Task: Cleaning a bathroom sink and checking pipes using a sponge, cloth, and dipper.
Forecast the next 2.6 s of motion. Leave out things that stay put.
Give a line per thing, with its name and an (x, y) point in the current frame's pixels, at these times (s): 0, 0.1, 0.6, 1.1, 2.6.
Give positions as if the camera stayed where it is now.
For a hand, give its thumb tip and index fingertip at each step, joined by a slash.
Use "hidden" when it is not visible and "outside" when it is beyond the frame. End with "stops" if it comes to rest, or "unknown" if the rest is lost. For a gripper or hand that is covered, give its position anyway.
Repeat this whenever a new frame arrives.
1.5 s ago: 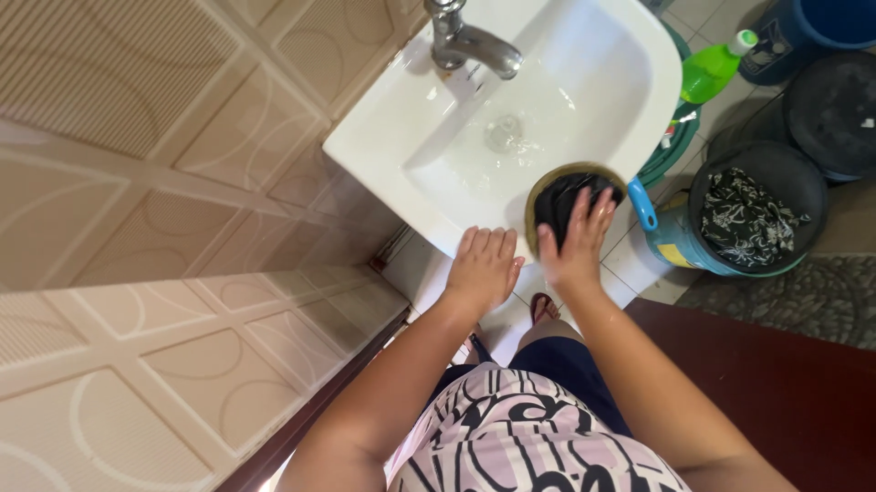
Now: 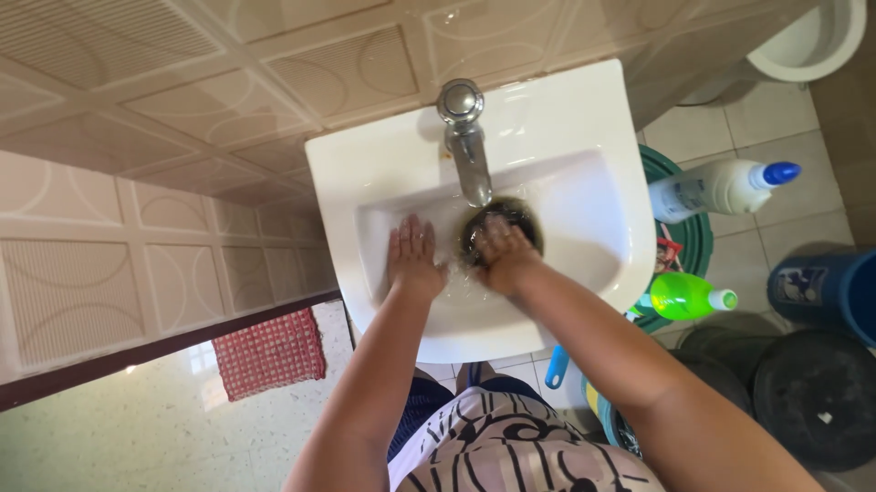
round black and yellow sponge: (501, 232) (496, 235) (549, 205) (506, 223) (529, 232)
left hand: (449, 264)/(434, 230) (452, 263)/(437, 229) (484, 276)/(476, 248) (497, 274)/(486, 250) (451, 290)/(443, 263)
right hand: (474, 266)/(481, 228) (473, 269)/(477, 231) (522, 232)/(538, 193) (524, 199)/(531, 196) (499, 248)/(510, 205)

